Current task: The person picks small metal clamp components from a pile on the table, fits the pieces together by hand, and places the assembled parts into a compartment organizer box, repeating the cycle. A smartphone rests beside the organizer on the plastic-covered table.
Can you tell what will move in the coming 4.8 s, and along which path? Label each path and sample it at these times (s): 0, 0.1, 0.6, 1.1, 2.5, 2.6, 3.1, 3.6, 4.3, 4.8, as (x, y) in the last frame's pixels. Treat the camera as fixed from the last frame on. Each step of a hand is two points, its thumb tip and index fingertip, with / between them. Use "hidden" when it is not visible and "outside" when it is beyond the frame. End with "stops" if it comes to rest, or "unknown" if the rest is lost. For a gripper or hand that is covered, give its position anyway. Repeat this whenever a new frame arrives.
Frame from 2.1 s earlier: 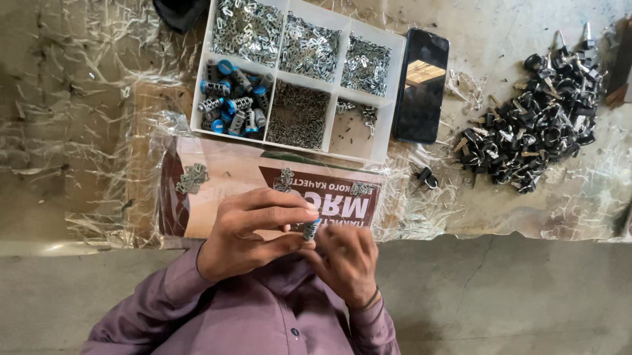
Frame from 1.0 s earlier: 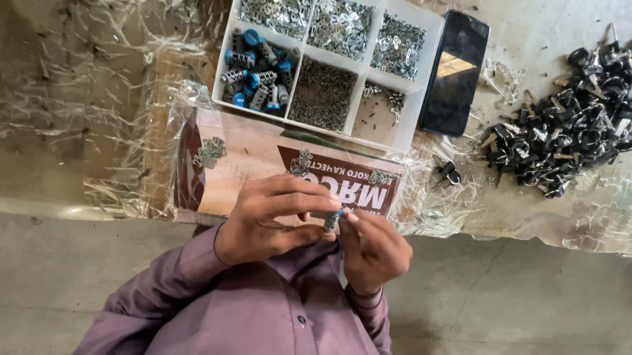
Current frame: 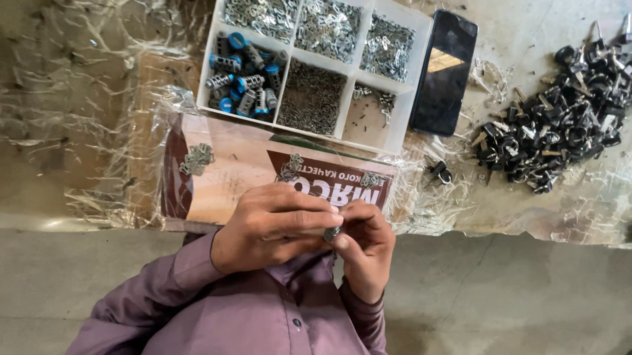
blue-capped lock cylinder: (332, 232) (331, 229) (341, 218) (344, 237) (339, 202) (342, 201) (340, 208) (326, 205) hidden hidden
black-headed keys on a ring: (439, 173) (439, 173) (439, 173) (439, 173) (439, 173) (439, 173) (364, 208) (344, 199) hidden hidden
left hand: (324, 242)/(334, 219) (323, 242)/(334, 215) (331, 232)/(343, 205) (335, 253)/(345, 221) (331, 206)/(345, 189) (336, 206)/(348, 189) (335, 211)/(345, 195) (319, 213)/(324, 194) (274, 174)/(271, 158) (294, 172)/(292, 155)
right hand: (338, 238)/(344, 221) (344, 229)/(353, 214) (334, 233)/(356, 208) (346, 258)/(350, 252) (446, 177)/(472, 166) (451, 175)/(469, 164) (370, 213)/(379, 199) (341, 209)/(349, 189) (438, 163)/(449, 150) (539, 130)/(543, 112)

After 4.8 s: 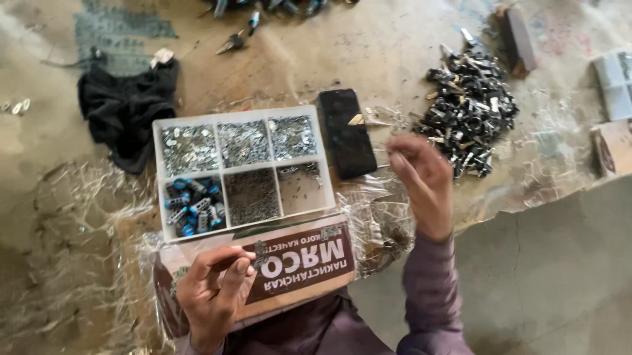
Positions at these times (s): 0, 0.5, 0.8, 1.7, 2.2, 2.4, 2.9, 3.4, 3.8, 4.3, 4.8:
black-headed keys on a ring: hidden hidden (354, 209) (365, 243) (388, 232) (385, 206) stops
blue-capped lock cylinder: hidden hidden hidden hidden hidden hidden (209, 214) (313, 275) (236, 245) (202, 230) (192, 231)
left hand: (243, 263)/(237, 251) (241, 263)/(235, 250) (259, 271)/(251, 254) (267, 294)/(260, 283) (217, 303)/(212, 294) (165, 273)/(161, 260) (200, 230)/(198, 212) (298, 294)/(303, 265) (247, 251)/(227, 224) (210, 244)/(191, 220) (201, 242)/(180, 220)
right hand: (394, 160)/(393, 146) (428, 69)/(435, 65) (376, 214)/(371, 213) (369, 250)/(364, 241) (377, 258)/(379, 243) (378, 228)/(380, 217) (398, 245)/(406, 234) (314, 281)/(323, 264) (269, 251)/(279, 235) (222, 198)/(226, 193) (212, 220)/(217, 221)

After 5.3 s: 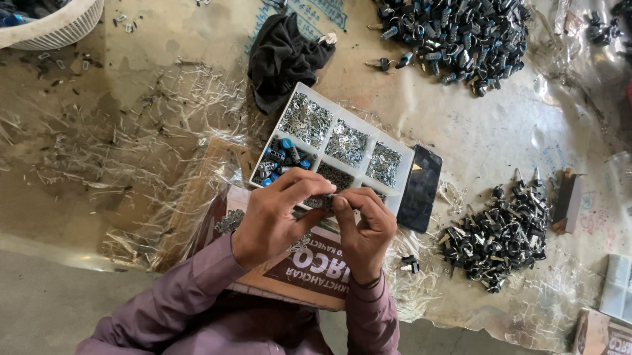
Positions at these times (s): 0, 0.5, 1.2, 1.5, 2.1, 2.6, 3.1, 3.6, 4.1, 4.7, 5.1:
right hand: (338, 197)/(339, 199) (342, 201)/(337, 204) (348, 193)/(362, 186) (343, 184)/(350, 185) (346, 202)/(339, 204) (334, 204)/(338, 202) (337, 209)/(338, 209) (341, 200)/(352, 189) (360, 184)/(364, 178) (341, 199)/(344, 196) (329, 204)/(337, 198)

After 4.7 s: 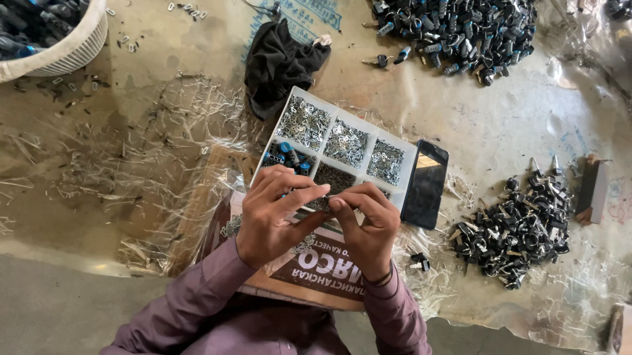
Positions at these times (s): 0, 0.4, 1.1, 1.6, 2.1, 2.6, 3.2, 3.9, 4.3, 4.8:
left hand: (328, 214)/(325, 187) (321, 212)/(324, 187) (321, 208)/(324, 183) (321, 206)/(316, 179) (319, 208)/(319, 181) (320, 206)/(315, 181) (314, 207)/(316, 184) (313, 207)/(311, 182) (314, 210)/(308, 184) (325, 210)/(322, 187)
right hand: (333, 200)/(335, 197) (323, 205)/(330, 199) (338, 189)/(346, 186) (346, 204)/(346, 198) (337, 193)/(343, 192) (331, 196)/(329, 191) (336, 195)/(345, 188) (325, 194)/(325, 191) (322, 194)/(320, 191) (354, 209)/(353, 201)

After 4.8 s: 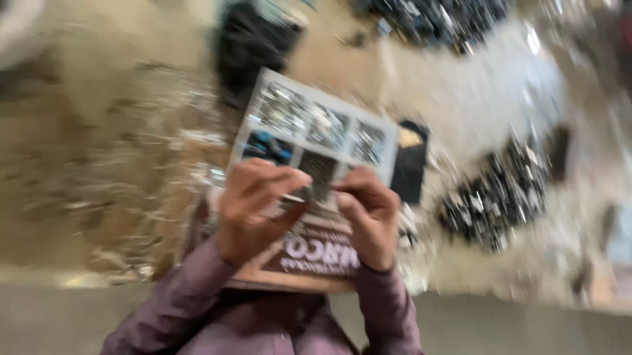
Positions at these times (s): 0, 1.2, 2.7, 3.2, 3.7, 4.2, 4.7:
blue-capped lock cylinder: (306, 192) (338, 268) (350, 291) (340, 278) (325, 290) (174, 250) (281, 256)
left hand: (308, 201)/(302, 178) (338, 279)/(337, 256) (340, 301)/(358, 281) (326, 284)/(346, 269) (319, 299)/(333, 280) (184, 260)/(163, 238) (277, 262)/(280, 242)
right hand: (339, 198)/(337, 189) (327, 275)/(365, 248) (350, 286)/(361, 289) (342, 272)/(348, 275) (340, 286)/(336, 274) (215, 270)/(231, 228) (294, 295)/(291, 288)

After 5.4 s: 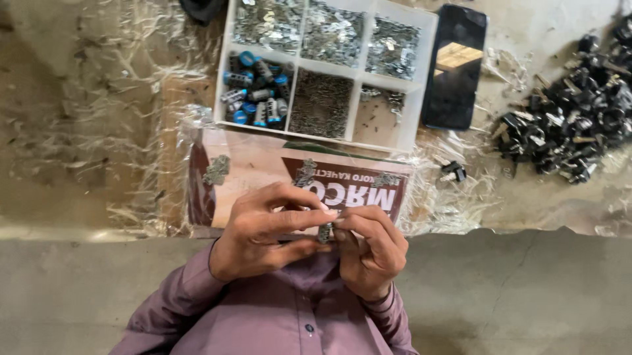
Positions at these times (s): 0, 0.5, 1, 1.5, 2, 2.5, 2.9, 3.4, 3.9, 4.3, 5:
blue-capped lock cylinder: (326, 231) (355, 230) (284, 191) (315, 210) (323, 224) (346, 220) (346, 217) (354, 219) (364, 231) (357, 230) (290, 195)
left hand: (316, 248)/(329, 215) (343, 241)/(366, 217) (288, 208)/(280, 174) (311, 225)/(318, 194) (321, 240)/(329, 204) (337, 231)/(356, 205) (340, 231)/(351, 203) (348, 232)/(358, 204) (355, 245)/(371, 219) (346, 243)/(363, 216) (297, 214)/(288, 181)
right hand: (339, 221)/(345, 218) (358, 236)/(362, 221) (301, 225)/(321, 186) (347, 242)/(352, 248) (336, 221)/(349, 217) (354, 228)/(364, 213) (362, 221)/(382, 202) (360, 244)/(364, 233) (373, 233)/(392, 234) (362, 233)/(373, 230) (326, 216)/(334, 200)

